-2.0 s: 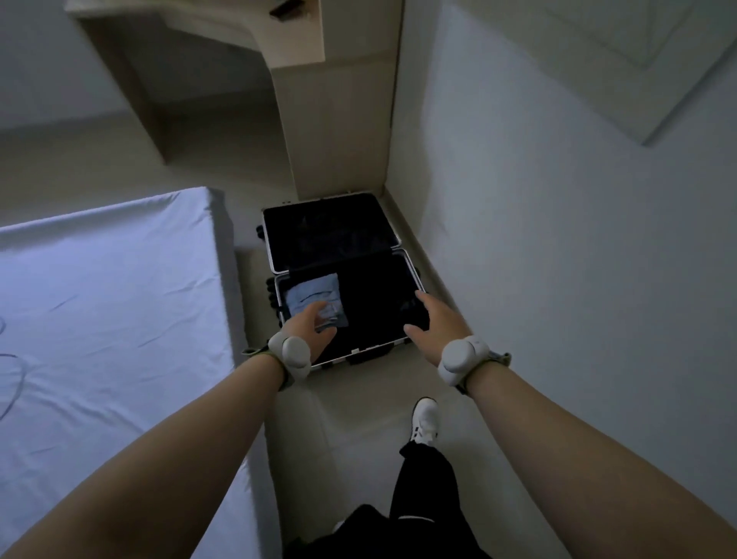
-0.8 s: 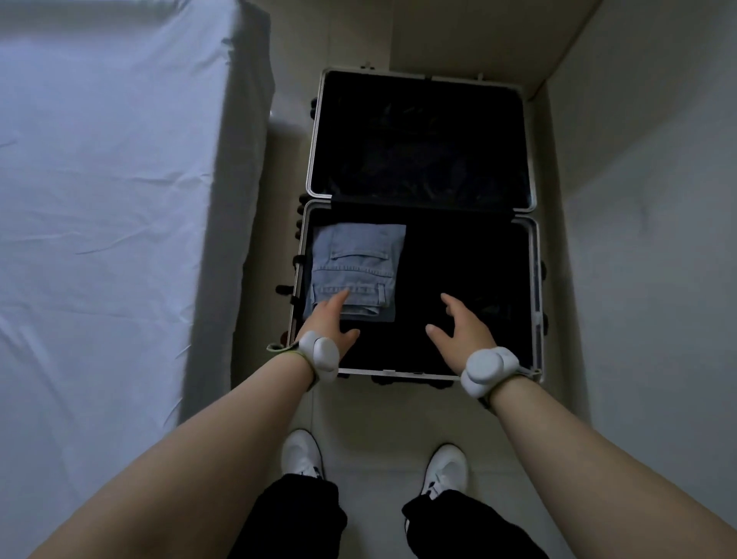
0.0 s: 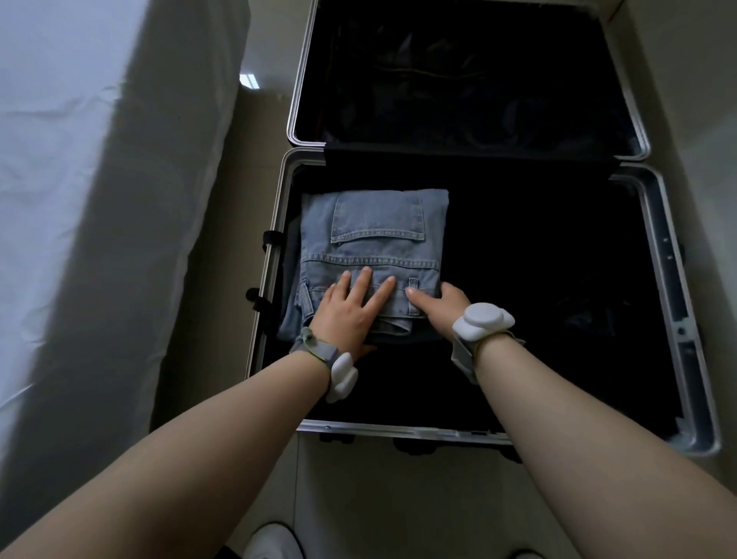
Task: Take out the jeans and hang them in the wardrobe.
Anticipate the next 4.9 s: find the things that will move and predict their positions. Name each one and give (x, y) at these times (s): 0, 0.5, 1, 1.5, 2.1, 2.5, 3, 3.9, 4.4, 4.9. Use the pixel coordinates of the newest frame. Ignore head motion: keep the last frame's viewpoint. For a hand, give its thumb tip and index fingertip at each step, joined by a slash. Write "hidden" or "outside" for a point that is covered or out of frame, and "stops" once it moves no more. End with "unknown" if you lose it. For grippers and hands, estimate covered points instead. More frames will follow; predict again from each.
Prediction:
blue jeans: (371, 256) (376, 242) (372, 228) (378, 212) (376, 218) (388, 191) hidden hidden hidden hidden
left hand: (382, 346)/(389, 272) (365, 287)/(377, 243) (360, 270)/(362, 226) (360, 249)/(368, 221) (378, 270)/(375, 230) (344, 204)/(341, 203) unknown
right hand: (403, 287)/(418, 286) (442, 250)/(428, 270) (418, 226)/(410, 231) (432, 214)/(417, 227) (404, 226)/(399, 225) (413, 208)/(430, 193) unknown

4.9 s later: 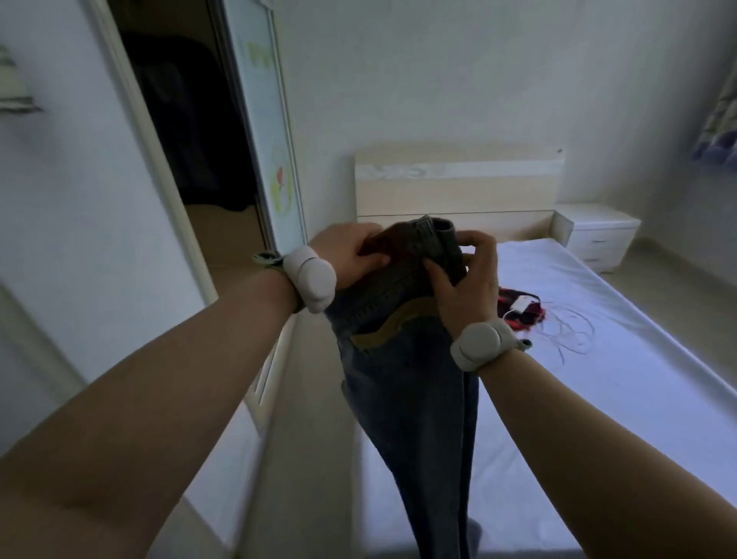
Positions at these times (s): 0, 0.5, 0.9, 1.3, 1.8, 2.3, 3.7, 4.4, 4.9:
blue jeans: (412, 380) (285, 343) (284, 280) (268, 255) (258, 225) (258, 193) (199, 171) (166, 137) (159, 137)
left hand: (390, 254)/(387, 246) (276, 233)/(271, 233) (238, 202)/(221, 186) (235, 170)/(227, 161) (245, 160)/(243, 155) (252, 134)/(248, 137) (159, 126)/(156, 130) (103, 75)/(76, 75) (110, 54)/(109, 56)
right hand: (429, 261)/(454, 240) (296, 239)/(309, 235) (288, 177)/(291, 183) (294, 158)/(296, 151) (288, 164)/(295, 155) (277, 165)/(282, 155) (196, 135)/(190, 134) (144, 85)/(133, 81) (137, 86)/(123, 83)

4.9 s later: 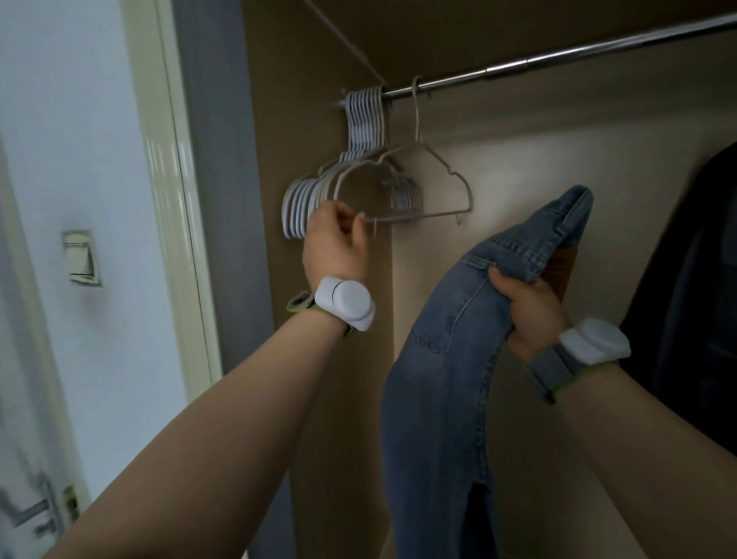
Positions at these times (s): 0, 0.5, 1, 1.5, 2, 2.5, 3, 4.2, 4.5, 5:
blue jeans: (449, 375) (456, 365) (481, 365) (496, 387) (477, 402) (416, 501) outside outside outside outside
white wire hanger: (409, 179) (403, 186) (419, 160) (439, 154) (469, 298) (515, 343) (557, 414) (495, 372) (503, 367) (499, 405)
left hand: (357, 213)/(353, 217) (345, 175)/(344, 178) (392, 142)/(381, 159) (407, 160)/(398, 167) (395, 296)/(393, 300) (374, 369)/(383, 376) (383, 395)/(397, 399) (348, 379)/(360, 394) (342, 379)/(352, 394) (351, 410)/(360, 420)
right hand: (488, 266)/(483, 256) (489, 265)/(484, 256) (511, 266)/(504, 257) (541, 281)/(537, 271) (533, 283)/(530, 284) (452, 358)/(480, 349) (409, 393)/(411, 416) (506, 519)/(485, 514) (504, 520)/(477, 510) (565, 428)/(558, 437)

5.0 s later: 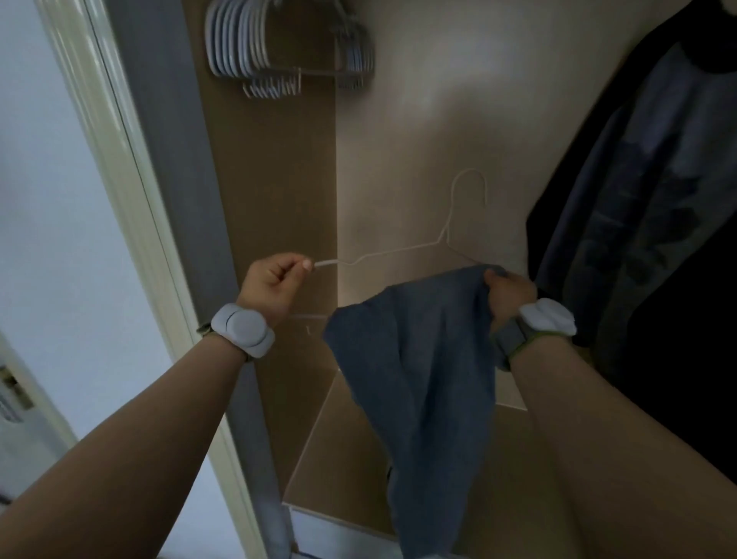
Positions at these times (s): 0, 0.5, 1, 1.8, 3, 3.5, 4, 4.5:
blue jeans: (424, 386) (421, 377) (434, 393) (450, 388) (415, 399) (418, 386) (428, 387) (417, 402)
white wire hanger: (432, 263) (434, 235) (458, 255) (488, 265) (433, 253) (403, 253) (430, 257) (450, 280)
left hand: (307, 260)/(316, 267) (303, 239)/(317, 251) (310, 271)/(281, 266) (406, 280)/(409, 291) (419, 217)/(408, 230) (388, 221)/(378, 237) (410, 229)/(403, 241) (434, 250)/(426, 259)
right hand: (482, 273)/(476, 281) (474, 245)/(516, 212) (469, 217)/(471, 237) (497, 229)/(500, 252) (481, 339)/(500, 333) (476, 304)/(473, 319) (478, 317)/(498, 299) (503, 269)/(502, 270)

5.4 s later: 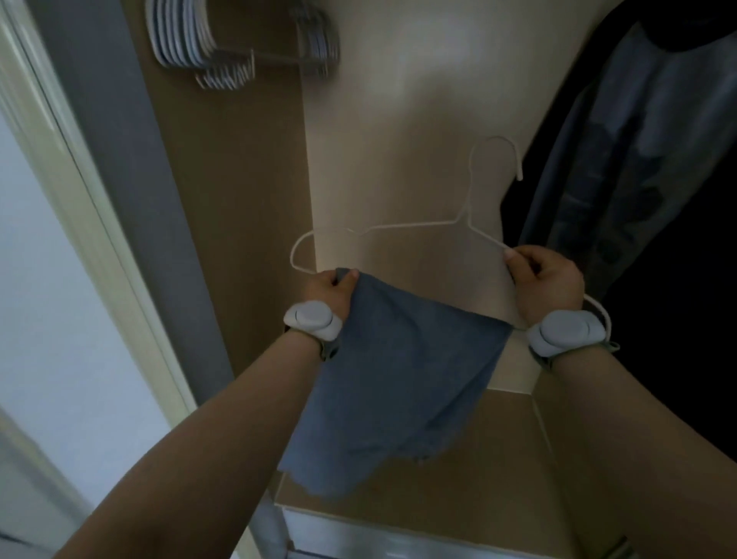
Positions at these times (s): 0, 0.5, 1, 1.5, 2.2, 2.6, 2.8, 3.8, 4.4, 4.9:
blue jeans: (386, 375) (428, 417) (420, 382) (440, 383) (512, 318) (563, 231) (603, 199) (592, 245) (552, 311) hidden
white wire hanger: (455, 259) (441, 279) (446, 233) (463, 231) (578, 134) outside outside outside hidden hidden
left hand: (356, 271)/(347, 296) (410, 250)/(399, 262) (419, 199)/(406, 215) (440, 199)/(445, 217) (598, 113)/(610, 107) (683, 1)/(683, 3) outside (559, 140)/(562, 129) (321, 390)/(316, 371) outside
right hand: (506, 251)/(504, 258) (493, 257)/(494, 257) (495, 314)/(493, 323) (508, 293)/(528, 277) (663, 161)/(627, 165) outside outside (637, 113)/(654, 55) (351, 372)/(352, 348) (19, 546)/(37, 525)

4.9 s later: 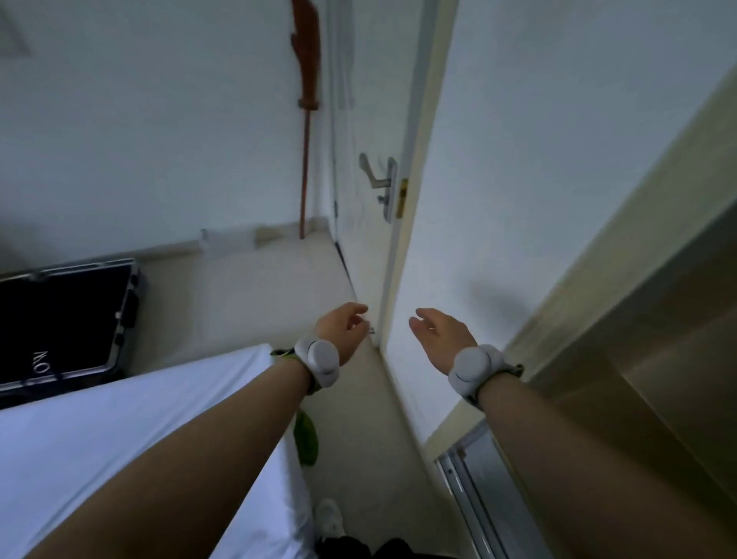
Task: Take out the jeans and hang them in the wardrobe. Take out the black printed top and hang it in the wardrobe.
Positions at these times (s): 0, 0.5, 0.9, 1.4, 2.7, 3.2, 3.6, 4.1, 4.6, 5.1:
left hand: (365, 321)/(364, 307) (235, 254)/(232, 247) (205, 197)/(199, 194) (171, 181)/(162, 180) outside outside (42, 313)/(23, 326) (68, 342)/(44, 353) (70, 342)/(49, 352) (53, 342)/(56, 348)
right hand: (409, 317)/(414, 309) (279, 241)/(286, 240) (249, 170)/(253, 170) (212, 147)/(213, 149) outside outside (45, 290)/(42, 293) (63, 334)/(60, 329) (59, 337)/(52, 335) (58, 333)/(55, 340)

